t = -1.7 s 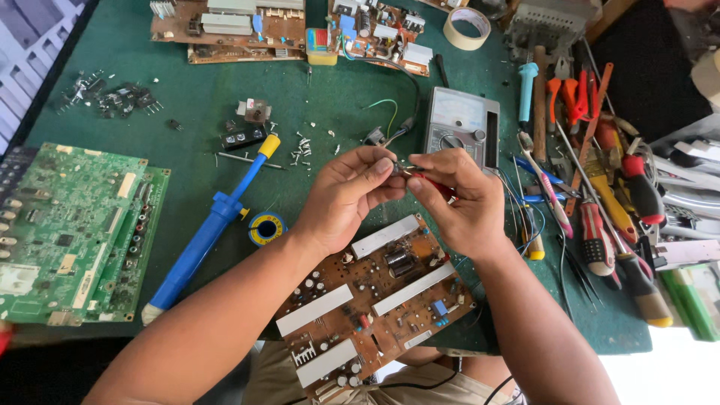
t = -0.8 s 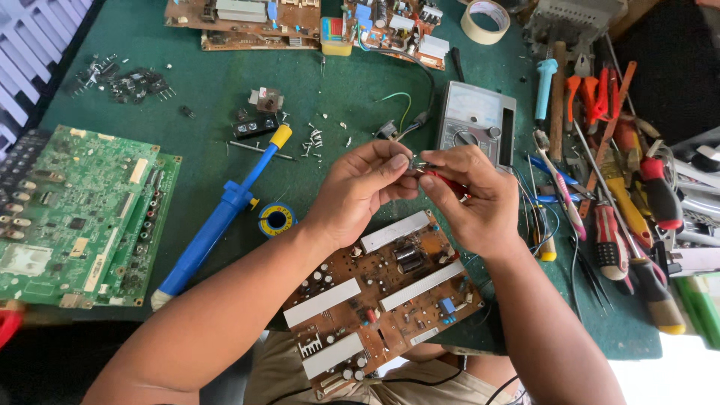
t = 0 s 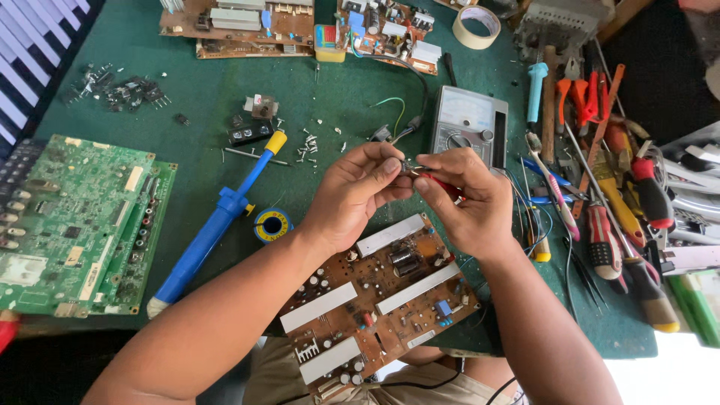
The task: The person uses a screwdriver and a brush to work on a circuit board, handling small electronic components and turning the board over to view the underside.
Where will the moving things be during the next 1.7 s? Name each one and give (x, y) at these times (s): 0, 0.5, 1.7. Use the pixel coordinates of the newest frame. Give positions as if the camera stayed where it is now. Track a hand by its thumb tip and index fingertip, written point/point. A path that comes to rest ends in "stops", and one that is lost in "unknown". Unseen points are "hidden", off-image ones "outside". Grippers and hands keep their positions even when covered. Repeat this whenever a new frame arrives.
red and black multimeter probes: (440, 182) (440, 182) (472, 134)
small black transistor: (404, 165) (404, 168) (175, 106)
left hand: (398, 169)/(402, 162) (397, 169)/(401, 163) (172, 115)/(184, 105)
right hand: (422, 183)/(422, 163) (421, 184)/(421, 165) (463, 145)/(470, 130)

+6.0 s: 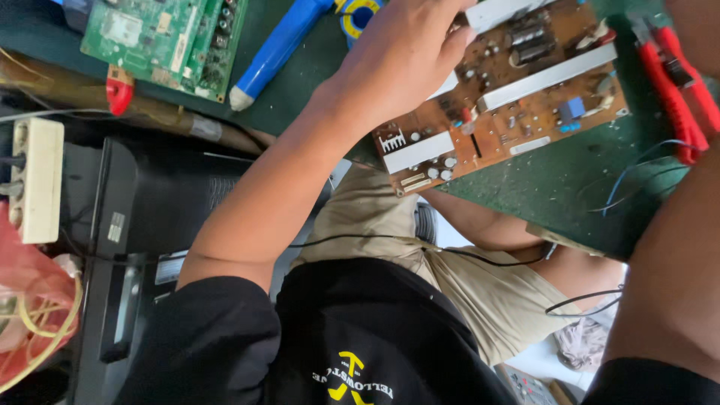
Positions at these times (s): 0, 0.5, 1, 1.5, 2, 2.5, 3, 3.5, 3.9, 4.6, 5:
brown power supply circuit board with silver heatsinks: (486, 90) (486, 91) (498, 71) (507, 64) (481, 72) (482, 78) (473, 82) (476, 77) (546, 25) outside outside
red and black multimeter probes: hidden hidden outside outside outside outside (595, 2) outside outside outside outside
left hand: (467, 37)/(459, 29) (419, 225)/(434, 141) (416, 173)/(411, 91) (416, 173)/(420, 93) (414, 187)/(427, 107) (406, 188)/(410, 111) (403, 190)/(421, 141) (399, 181)/(409, 167) (412, 142)/(432, 58) outside outside

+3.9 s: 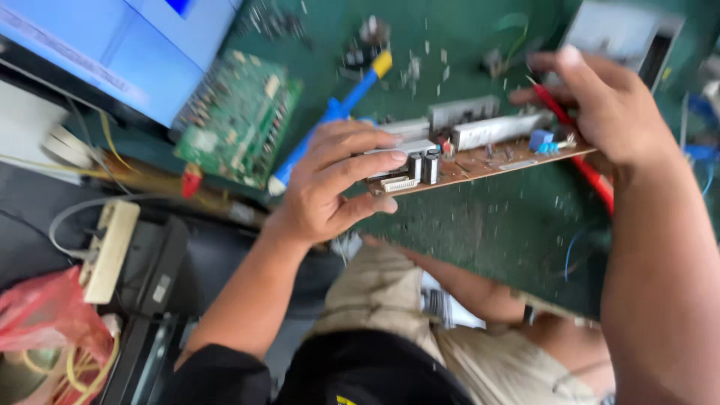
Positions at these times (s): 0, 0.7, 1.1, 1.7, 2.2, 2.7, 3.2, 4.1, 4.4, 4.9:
brown power supply circuit board with silver heatsinks: (472, 149) (431, 98) (424, 83) (421, 88) (420, 92) (417, 96) (416, 100) (473, 169) (469, 145) (477, 142)
red and black multimeter probes: (551, 101) (549, 85) (547, 85) (564, 85) (562, 87) (563, 91) (562, 93) (561, 72) (620, 42) (683, 41)
left hand: (391, 211)/(399, 166) (345, 78)/(364, 68) (286, 69)/(321, 86) (267, 79)/(293, 54) (258, 88)/(300, 72) (257, 88)/(262, 50) (249, 96)/(294, 76) (400, 302)/(416, 265) (385, 281)/(365, 229) (380, 266)/(362, 240)
right hand: (562, 64)/(532, 76) (552, 76)/(546, 53) (537, 97)/(547, 59) (553, 107)/(553, 79) (551, 112)/(550, 85) (553, 118)/(552, 89) (549, 119)/(551, 90) (570, 81)/(554, 56) (603, 73)/(591, 31) (661, 75)/(651, 15)

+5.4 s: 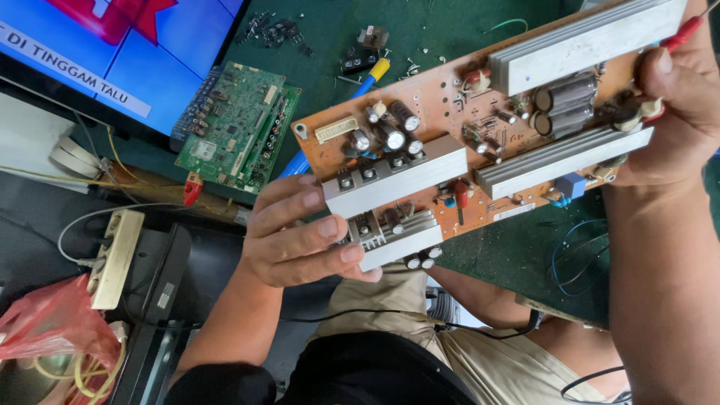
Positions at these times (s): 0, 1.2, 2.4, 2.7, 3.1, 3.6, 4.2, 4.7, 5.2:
brown power supply circuit board with silver heatsinks: (472, 142) (500, 174) (474, 142) (471, 137) (472, 137) (473, 147) (484, 171) (468, 157) (458, 146)
red and black multimeter probes: (683, 34) (621, 47) (677, 40) (676, 41) (677, 43) (661, 45) (625, 51) stops
left hand: (373, 279)/(353, 255) (438, 356)/(442, 345) (374, 279)/(351, 256) (372, 270)/(348, 249) (372, 267)/(347, 247) (377, 287)/(357, 262) (408, 343)/(402, 317) (380, 312)/(372, 282) (374, 287)/(356, 259)
right hand: (653, 68)/(647, 4) (599, 75)/(601, 15) (653, 68)/outside (650, 70)/outside (654, 70)/outside (638, 70)/outside (602, 74)/(600, 22) (606, 72)/(598, 10) (599, 73)/(593, 15)

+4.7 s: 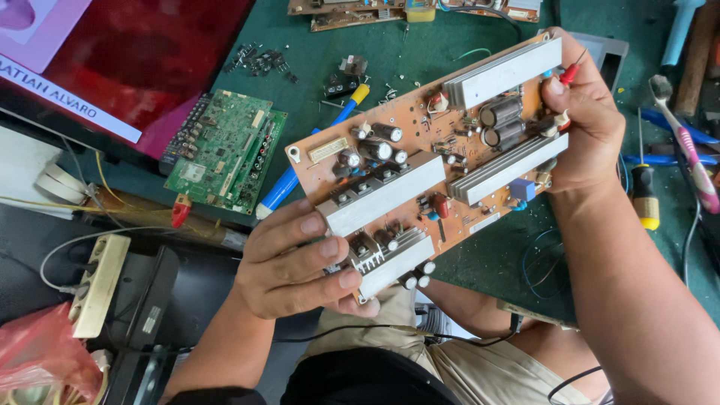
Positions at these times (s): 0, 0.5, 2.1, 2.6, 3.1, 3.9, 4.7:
brown power supply circuit board with silver heatsinks: (439, 169) (431, 160) hidden (414, 273) (432, 309) (390, 248) (410, 231)
red and black multimeter probes: (570, 74) (567, 74) (597, 164) outside outside hidden (472, 336)
left hand: (364, 316)/(355, 285) (360, 295)/(341, 266) unknown
right hand: (552, 93)/(542, 42) (547, 94)/(539, 46) (550, 167)/(566, 145) outside outside outside (462, 349)/(467, 342)

